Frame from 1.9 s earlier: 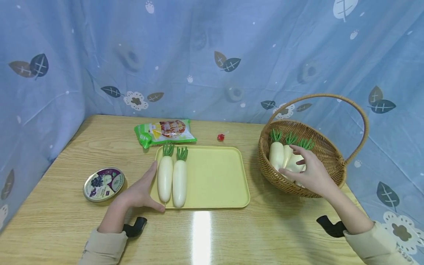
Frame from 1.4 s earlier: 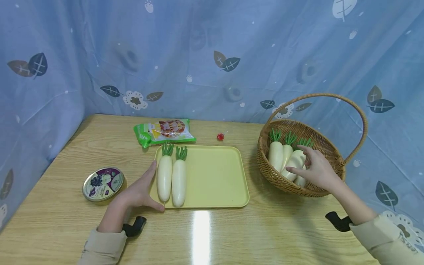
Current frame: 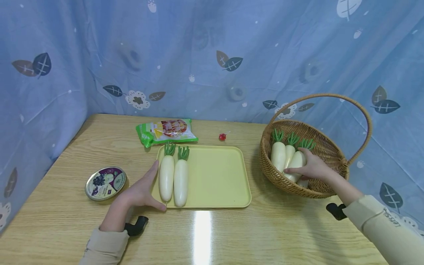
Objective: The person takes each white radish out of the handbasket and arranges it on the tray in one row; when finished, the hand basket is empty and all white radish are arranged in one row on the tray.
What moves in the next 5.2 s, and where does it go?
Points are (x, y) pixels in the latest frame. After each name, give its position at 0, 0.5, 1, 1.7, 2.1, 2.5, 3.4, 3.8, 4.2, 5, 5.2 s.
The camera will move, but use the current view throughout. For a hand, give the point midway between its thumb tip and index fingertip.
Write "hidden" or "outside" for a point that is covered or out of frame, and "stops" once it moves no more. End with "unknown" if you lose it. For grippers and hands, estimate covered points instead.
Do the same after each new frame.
white radish with green top: (295, 166) (296, 165) (296, 164) (299, 161) (302, 156) (299, 156) (284, 164) (269, 170) (253, 174) (234, 176) (229, 176)
right hand: (295, 159) (296, 159) (299, 156) (304, 150) (308, 145) (305, 145) (288, 152) (271, 158) (253, 162) (234, 165) (230, 165)

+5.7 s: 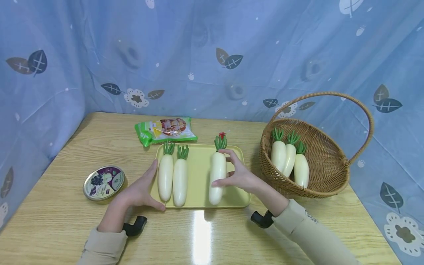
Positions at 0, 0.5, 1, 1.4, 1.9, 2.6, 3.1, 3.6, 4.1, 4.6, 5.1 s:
white radish with green top: (217, 177) (209, 181) (204, 182) (200, 182) (196, 183) stops
right hand: (217, 167) (208, 172) (203, 172) (199, 173) (193, 173) (188, 173) (187, 172) (187, 172) (188, 171) (194, 169) (201, 164)

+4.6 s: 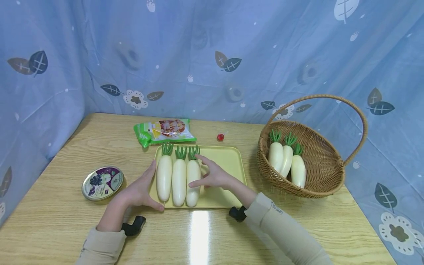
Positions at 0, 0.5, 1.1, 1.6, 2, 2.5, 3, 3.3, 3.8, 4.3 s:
right hand: (193, 169) (200, 164) (213, 162) (226, 163) (239, 165) (260, 167) (281, 162) (292, 161) (302, 158) (303, 159)

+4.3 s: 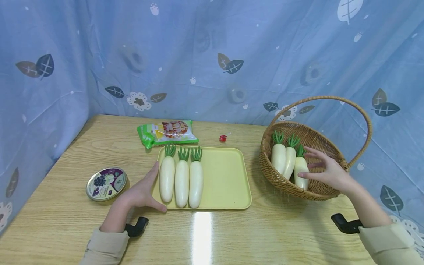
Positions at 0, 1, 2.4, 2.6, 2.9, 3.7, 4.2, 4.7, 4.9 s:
white radish with green top: (301, 173) (302, 172) (301, 172) (302, 172) (304, 171) (308, 161) (310, 157) (305, 158) (301, 158)
right hand: (306, 160) (300, 164) (301, 167) (302, 166) (304, 164) (312, 153) (314, 149) (309, 149) (305, 149)

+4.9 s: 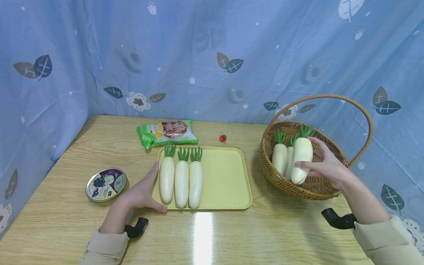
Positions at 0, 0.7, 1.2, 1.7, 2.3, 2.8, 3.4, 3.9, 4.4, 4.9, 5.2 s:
white radish with green top: (301, 160) (290, 169) (279, 176) (268, 180) (254, 184) (241, 183) (228, 182) (221, 182) (215, 182) (210, 183) (210, 182)
right hand: (306, 149) (295, 158) (283, 165) (270, 169) (255, 174) (241, 174) (229, 173) (221, 174) (215, 174) (209, 175) (209, 174)

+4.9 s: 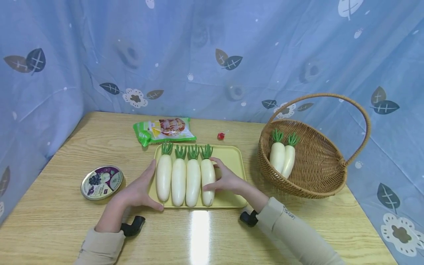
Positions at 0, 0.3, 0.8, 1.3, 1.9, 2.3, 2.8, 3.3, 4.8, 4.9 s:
right hand: (207, 173) (207, 172) (204, 172) (205, 171) (207, 170) (210, 170) (217, 169) (225, 164) (272, 141) (275, 141)

